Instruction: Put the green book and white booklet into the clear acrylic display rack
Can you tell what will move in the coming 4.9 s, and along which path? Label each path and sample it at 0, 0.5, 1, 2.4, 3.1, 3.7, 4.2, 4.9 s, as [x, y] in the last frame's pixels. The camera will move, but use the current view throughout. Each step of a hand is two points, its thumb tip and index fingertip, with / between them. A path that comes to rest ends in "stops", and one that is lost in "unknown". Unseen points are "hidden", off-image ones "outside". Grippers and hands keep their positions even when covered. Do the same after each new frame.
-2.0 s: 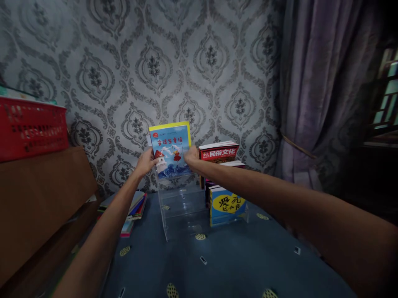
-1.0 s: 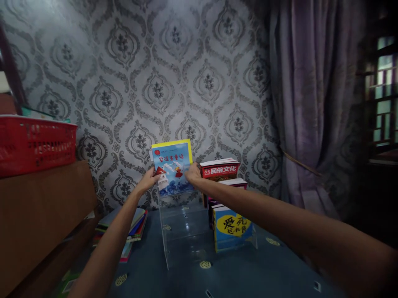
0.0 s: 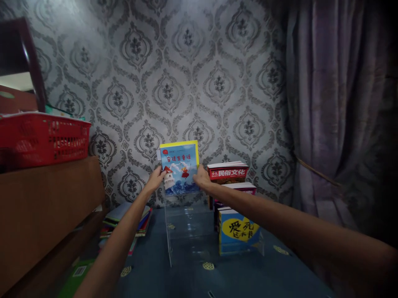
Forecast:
green illustrated book: [75, 279] [75, 279] [75, 279] [75, 279] [75, 279] [75, 279] outside outside
left hand: [167, 172]/[168, 170] [169, 176]/[168, 171] [166, 175]/[168, 174] [166, 169]/[167, 172] [166, 171]/[167, 172] [147, 242]/[150, 232] [71, 295]/[60, 290] outside
right hand: [195, 178]/[196, 170] [193, 177]/[196, 170] [193, 178]/[196, 170] [195, 176]/[197, 169] [191, 189]/[184, 181] [188, 247]/[176, 241] outside outside

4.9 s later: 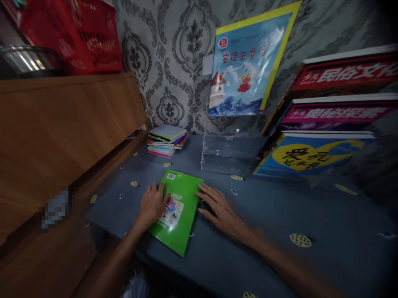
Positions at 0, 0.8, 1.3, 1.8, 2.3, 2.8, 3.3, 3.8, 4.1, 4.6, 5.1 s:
green illustrated book: [175, 209] [208, 239] [225, 182] [203, 216] [204, 224] [200, 227] [201, 224] [207, 226] [213, 222] [207, 226] [192, 242]
left hand: [166, 192]/[164, 183] [180, 227]/[190, 216] [191, 172]/[188, 181] [175, 196]/[172, 196] [175, 194]/[176, 184] [173, 188]/[174, 178] [173, 188]/[174, 179] [190, 197]/[196, 190] [219, 249]/[233, 243] [214, 276]/[215, 243] [170, 273]/[193, 264]
right hand: [199, 208]/[192, 194] [208, 210]/[198, 199] [243, 181]/[215, 184] [217, 202]/[210, 200] [213, 207]/[211, 206] [178, 204]/[178, 198] [206, 188]/[201, 178] [208, 185]/[201, 178] [208, 186]/[201, 179] [210, 188]/[205, 183] [228, 248]/[223, 219]

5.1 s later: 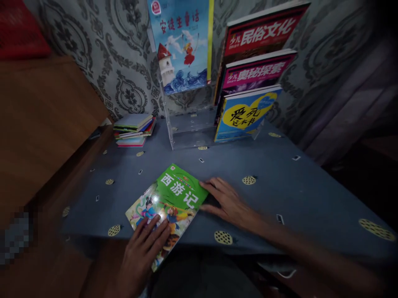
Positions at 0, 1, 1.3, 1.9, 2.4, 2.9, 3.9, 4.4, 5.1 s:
green illustrated book: [167, 210] [169, 183] [172, 183] [174, 185] [176, 183] [176, 182] [175, 182] [174, 182] [167, 182]
left hand: [156, 243]/[173, 228] [145, 173]/[137, 167] [151, 171]/[145, 169] [188, 183]/[182, 163] [160, 167]/[158, 161] [161, 166]/[154, 162] [158, 166]/[154, 164] [144, 172]/[144, 170] [169, 208]/[183, 192]
right hand: [200, 206]/[194, 184] [183, 153]/[188, 155] [183, 158]/[191, 161] [184, 159]/[192, 162] [184, 158]/[192, 162] [185, 158]/[189, 159] [182, 161]/[185, 159] [186, 154]/[189, 144] [182, 150]/[172, 161]

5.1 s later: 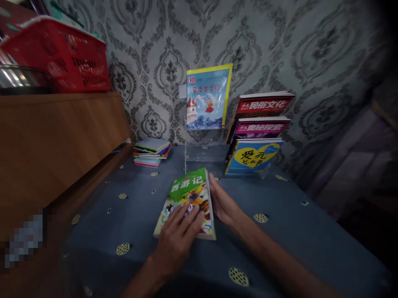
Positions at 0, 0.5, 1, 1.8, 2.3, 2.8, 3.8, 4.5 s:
green illustrated book: [188, 204] [195, 205] [203, 208] [207, 198] [206, 190] [214, 165] [214, 74] [213, 81]
left hand: [190, 229]/[205, 215] [174, 190]/[174, 186] [183, 182]/[193, 186] [187, 187]/[186, 191] unknown
right hand: [203, 177]/[192, 185] [206, 188]/[203, 186] [209, 186]/[202, 186] [227, 189]/[216, 183] [229, 194]/[221, 184] [232, 158]/[220, 153] [225, 82]/[225, 74] [224, 86]/[224, 78]

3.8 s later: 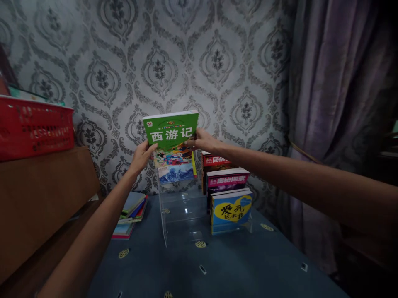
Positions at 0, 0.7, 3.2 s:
green illustrated book: [173, 139] [174, 143] [175, 158]
left hand: [158, 145]/[159, 142] [162, 146]/[162, 145] [165, 158]/[162, 152]
right hand: [183, 146]/[182, 139] [184, 147]/[183, 140] [182, 154]/[186, 151]

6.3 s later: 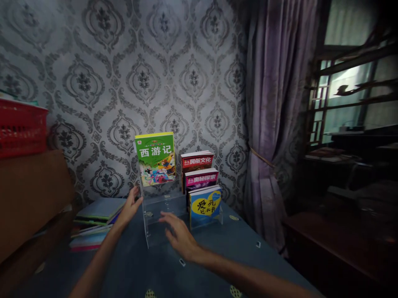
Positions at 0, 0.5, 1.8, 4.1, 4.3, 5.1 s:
left hand: [142, 196]/[138, 187] [172, 205]/[169, 192] [196, 188]/[184, 176] [184, 195]/[176, 182] [172, 204]/[167, 192] [135, 246]/[136, 242]
right hand: [169, 233]/[158, 222] [213, 201]/[207, 195] [205, 174]/[207, 166] unknown

